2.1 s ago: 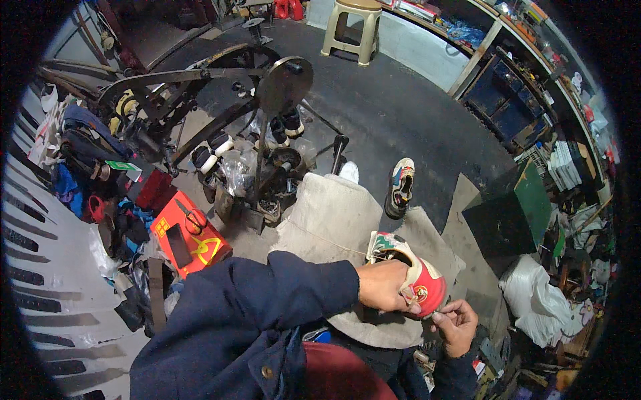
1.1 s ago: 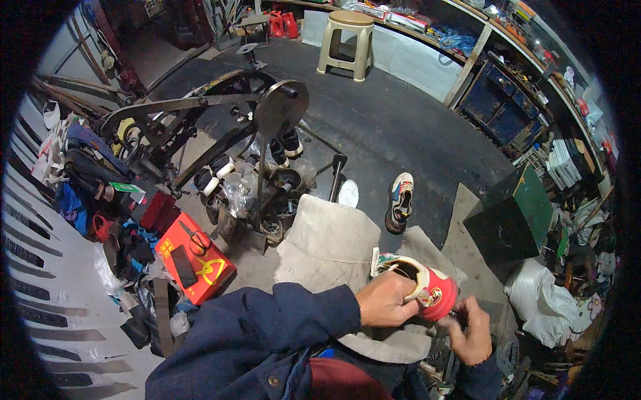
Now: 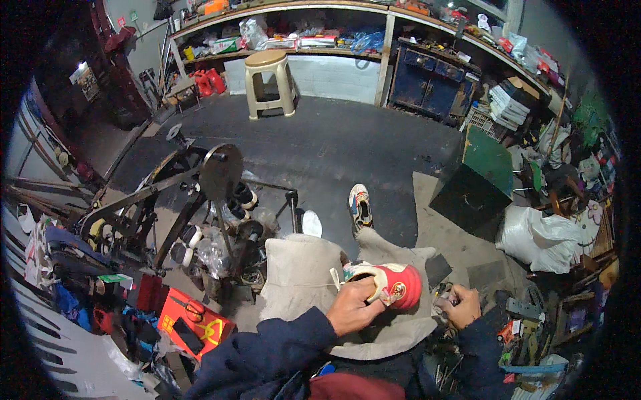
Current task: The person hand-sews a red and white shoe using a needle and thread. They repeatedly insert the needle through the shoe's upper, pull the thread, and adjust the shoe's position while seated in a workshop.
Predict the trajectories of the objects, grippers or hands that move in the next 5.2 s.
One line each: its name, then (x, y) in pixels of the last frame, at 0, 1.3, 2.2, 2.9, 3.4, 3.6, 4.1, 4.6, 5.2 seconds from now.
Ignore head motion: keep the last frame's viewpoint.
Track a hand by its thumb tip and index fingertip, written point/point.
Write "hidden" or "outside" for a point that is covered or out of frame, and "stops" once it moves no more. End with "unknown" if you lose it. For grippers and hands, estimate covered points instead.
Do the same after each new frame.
red and white shoe: (391, 284) (380, 280) (380, 279) (380, 279) (380, 279) (380, 279) (380, 279) (368, 282) (368, 282)
sewing awl needle: (448, 297) (416, 294) (408, 314) (447, 292) (487, 321) (438, 296) (442, 297) (402, 308) (394, 309)
tan sewing thread: (325, 285) (346, 285) (392, 298) (417, 288) (389, 290) (415, 289) (414, 292) (303, 276) (286, 290)
left hand: (387, 302)/(390, 292) (288, 254)/(295, 278) (392, 307)/(400, 298) (389, 295)/(394, 288) (369, 290)/(372, 295) (297, 269)/(308, 279) (229, 243)/(244, 249) (239, 239)/(247, 250) (228, 260)/(232, 269)
right hand: (436, 304)/(453, 303) (384, 303)/(405, 298) (402, 318)/(406, 306) (451, 294)/(443, 290) (507, 304)/(504, 294) (433, 298)/(432, 284) (446, 283)/(426, 294) (371, 312)/(396, 315) (367, 313)/(390, 315)

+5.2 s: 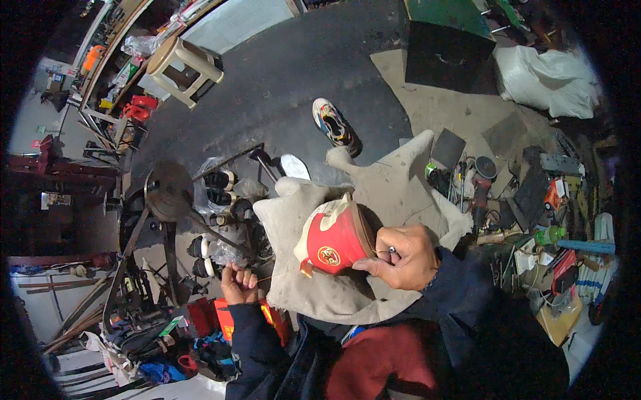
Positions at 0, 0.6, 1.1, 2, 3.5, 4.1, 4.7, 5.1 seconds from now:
red and white shoe: (334, 239) (350, 243) (384, 242) (415, 283) (330, 353) (359, 279) (332, 260) (339, 261)
sewing awl needle: (392, 251) (421, 236) (468, 238) (486, 260) (508, 307) (435, 270) (402, 241) (401, 237)
tan sewing thread: (264, 279) (288, 286) (357, 258) stops
beige canvas cloth: (346, 290) (346, 290) (319, 296) (382, 384) stops
left hand: (224, 262)/(232, 268) (268, 294)/(251, 278) (300, 300)/(294, 296) (420, 300)/(401, 260) (320, 332)/(328, 287) (352, 288)/(347, 245) (315, 278)/(266, 247) (368, 298)/(338, 211)
right hand: (358, 269)/(389, 260) (387, 247)/(415, 249) (436, 238)/(457, 248) (459, 264)/(472, 273) (477, 326)/(487, 284) (387, 303)/(399, 216) (387, 249)/(377, 221) (409, 256)/(393, 225)

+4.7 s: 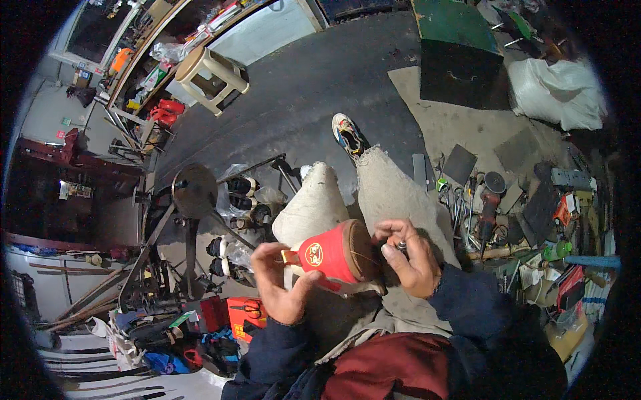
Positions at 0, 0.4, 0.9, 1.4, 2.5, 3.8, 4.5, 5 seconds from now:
red and white shoe: (335, 257) (339, 255) (334, 251) (348, 246) (351, 255) (364, 235) (364, 236) (383, 230)
sewing awl needle: (400, 244) (398, 239) (357, 268) (373, 254) (403, 250) (367, 249) (397, 240) (420, 227)
left hand: (319, 271)/(279, 242) (364, 292)/(342, 213) (354, 287)/(333, 211) (363, 275)/(349, 206) (315, 288)/(303, 266) (367, 252)/(376, 227) (367, 245)/(373, 227) (382, 243)/(386, 225)
right hand: (385, 250)/(378, 225) (405, 257)/(391, 228) (384, 288)/(358, 262) (413, 269)/(377, 251) (423, 259)/(403, 249) (367, 249)/(367, 245) (393, 246)/(401, 239) (419, 238)/(422, 219)

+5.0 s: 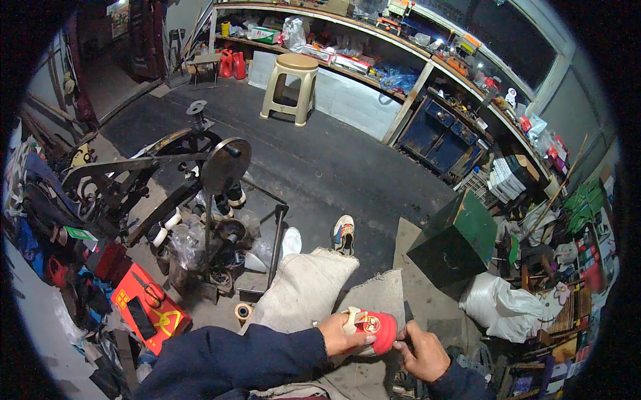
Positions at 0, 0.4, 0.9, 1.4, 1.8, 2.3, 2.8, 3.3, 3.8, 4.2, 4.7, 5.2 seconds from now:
sewing awl needle: (401, 341) (402, 340) (407, 334) (404, 342) (396, 337) (399, 335) (407, 345) (402, 340) (398, 340) (400, 338) (407, 349) (411, 355)
left hand: (373, 338)/(374, 328) (373, 334)/(378, 326) (371, 330)/(375, 323) (376, 341)/(378, 320) (373, 339)/(381, 320) (375, 336)/(379, 316) (365, 347)/(369, 340) (373, 339)/(376, 319) (369, 337)/(377, 321) (370, 337)/(374, 321) (348, 341)/(360, 336) (336, 326)/(338, 334)
right hand: (395, 347)/(405, 337) (388, 349)/(405, 334) (390, 343)/(412, 333) (412, 348)/(412, 345) (398, 336)/(394, 333) (397, 334)/(405, 334) (404, 346)/(413, 345) (401, 342)/(410, 340) (399, 336)/(408, 336) (401, 339)/(410, 336) (409, 351)/(415, 348) (412, 356)/(418, 352)

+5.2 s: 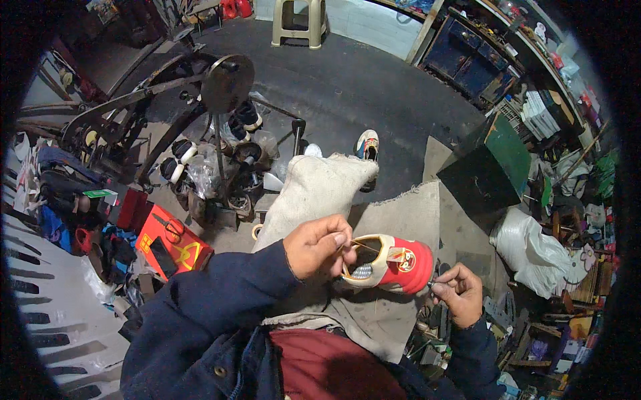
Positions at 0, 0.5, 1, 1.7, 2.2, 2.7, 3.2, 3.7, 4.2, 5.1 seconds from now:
red and white shoe: (391, 264) (389, 264) (396, 265) (397, 262) (399, 260) (394, 260) (390, 267) (402, 264) (400, 248) (391, 256)
sewing awl needle: (434, 285) (435, 283) (435, 284) (435, 279) (435, 276) (433, 276) (438, 282) (439, 282) (443, 266) (454, 310)
tan sewing thread: (361, 245) (337, 256) (364, 264) hidden hidden hidden hidden hidden hidden (442, 278)
left hand: (346, 239)/(348, 249) (320, 261)/(326, 260) (356, 260)/(356, 271) (385, 262)/(400, 258) (394, 256)/(399, 250) (375, 261)/(385, 256) (367, 292)/(375, 276) (397, 298)/(386, 274) (398, 269)/(394, 256) (371, 258)/(355, 256)
right hand: (436, 286)/(442, 282) (435, 285)/(442, 281) (435, 285)/(442, 281) (436, 281)/(442, 277) (433, 278)/(441, 276) (431, 282)/(439, 273) (429, 290)/(437, 278) (425, 289)/(437, 279) (430, 267)/(444, 267) (481, 299)/(467, 302)

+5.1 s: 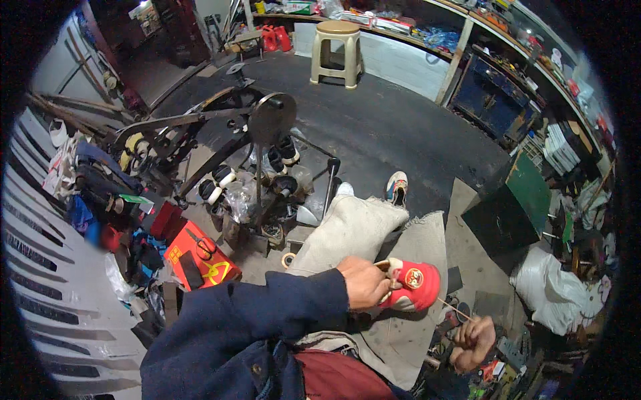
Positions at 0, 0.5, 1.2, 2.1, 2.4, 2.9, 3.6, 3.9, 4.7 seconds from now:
red and white shoe: (409, 285) (392, 280) (405, 266) (445, 272) (445, 272) (445, 272) (445, 272) (412, 276) (402, 263)
sewing awl needle: (464, 340) (438, 295) (417, 289) (410, 307) (420, 297) (510, 335) (458, 311) (431, 295) (417, 296)
tan sewing thread: (454, 308) (365, 275) (290, 248) (425, 286) (423, 284) (445, 286) (435, 285) (369, 250) (340, 240)
left hand: (390, 288)/(376, 287) (349, 263)/(353, 272) (258, 192)/(258, 206) (404, 296)/(417, 291) (411, 280)/(419, 278) (411, 276)/(419, 273) (346, 275)/(345, 255) (315, 222)/(324, 241) (279, 229)/(272, 247)
right hand: (490, 329)/(478, 333) (413, 295)/(435, 291) (392, 289)/(415, 287) (409, 319)/(414, 301) (418, 300)/(420, 294) (537, 331)/(537, 314) (469, 294)/(450, 291) (403, 297)/(419, 300) (389, 293)/(410, 302)

